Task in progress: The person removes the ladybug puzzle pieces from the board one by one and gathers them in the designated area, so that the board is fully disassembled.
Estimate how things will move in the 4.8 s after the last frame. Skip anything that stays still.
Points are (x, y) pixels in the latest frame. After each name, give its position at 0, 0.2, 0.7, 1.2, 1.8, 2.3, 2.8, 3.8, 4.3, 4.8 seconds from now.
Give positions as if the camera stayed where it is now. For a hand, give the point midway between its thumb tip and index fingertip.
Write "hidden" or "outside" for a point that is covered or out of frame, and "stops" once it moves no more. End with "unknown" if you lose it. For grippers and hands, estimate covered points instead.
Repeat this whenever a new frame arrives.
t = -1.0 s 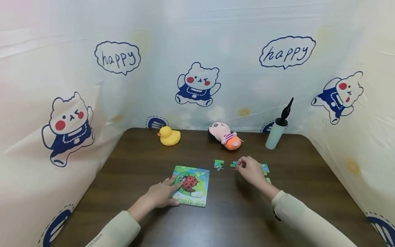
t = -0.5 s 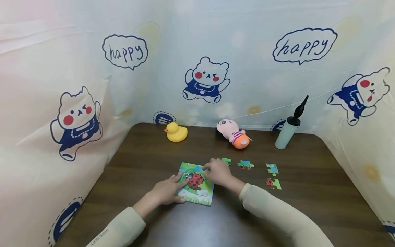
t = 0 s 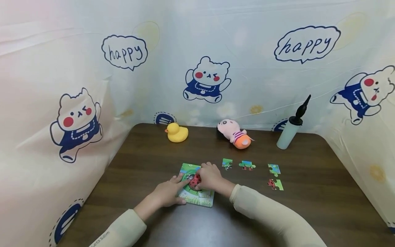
red spotted puzzle piece: (196, 182) (196, 181) (195, 179) (193, 176) (233, 170) (249, 183) stops
left hand: (183, 191) (183, 192) (182, 194) (181, 194) (183, 193) (183, 192) (183, 192) (177, 187) stops
right hand: (191, 184) (191, 182) (189, 177) (188, 167) (228, 162) (242, 174) (243, 175) (233, 170) (226, 169) (210, 165)

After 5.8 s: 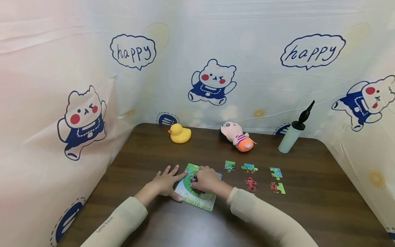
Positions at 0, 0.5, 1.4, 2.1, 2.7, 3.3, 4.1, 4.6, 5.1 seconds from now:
green puzzle piece with ladybug head: (188, 183) (188, 182) (187, 181) (196, 174) (220, 177) (229, 180) hidden hidden (231, 181)
right hand: (187, 184) (186, 182) (185, 179) (194, 171) (216, 174) (226, 178) (215, 178) (200, 187) (199, 190)

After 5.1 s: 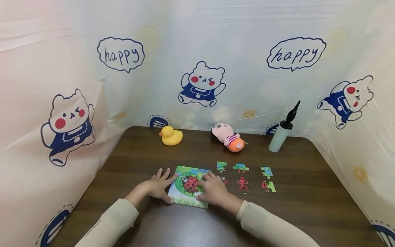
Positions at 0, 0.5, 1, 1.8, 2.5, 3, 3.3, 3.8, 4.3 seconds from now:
green and white corner puzzle piece: (202, 202) (201, 202) (207, 196) (268, 201) (273, 206) stops
right hand: (191, 192) (191, 193) (197, 188) (258, 202) (265, 208) (247, 202) (222, 199) (186, 192) (178, 197)

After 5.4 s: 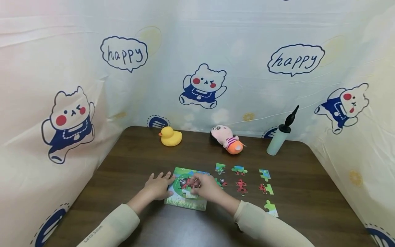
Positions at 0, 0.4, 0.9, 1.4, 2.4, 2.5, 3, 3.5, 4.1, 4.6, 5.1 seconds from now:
grass-patterned edge puzzle piece: (190, 193) (221, 193) (247, 206) (247, 208) stops
pale blue and green corner puzzle piece: (173, 198) (173, 198) (173, 198) (173, 198) (173, 198) (173, 198) (173, 198) (173, 198) (173, 199) (173, 198) (184, 192)
right hand: (184, 189) (214, 188) (239, 202) (238, 202) (221, 186) (216, 186) (198, 184) (175, 187) (170, 192) (171, 192) (178, 183)

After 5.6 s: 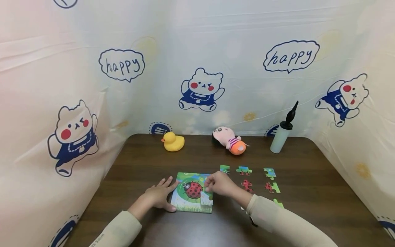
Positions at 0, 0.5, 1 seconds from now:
pale blue and green corner puzzle piece: (207, 199) (215, 201) (221, 201)
right hand: (200, 191) (209, 194) (214, 192)

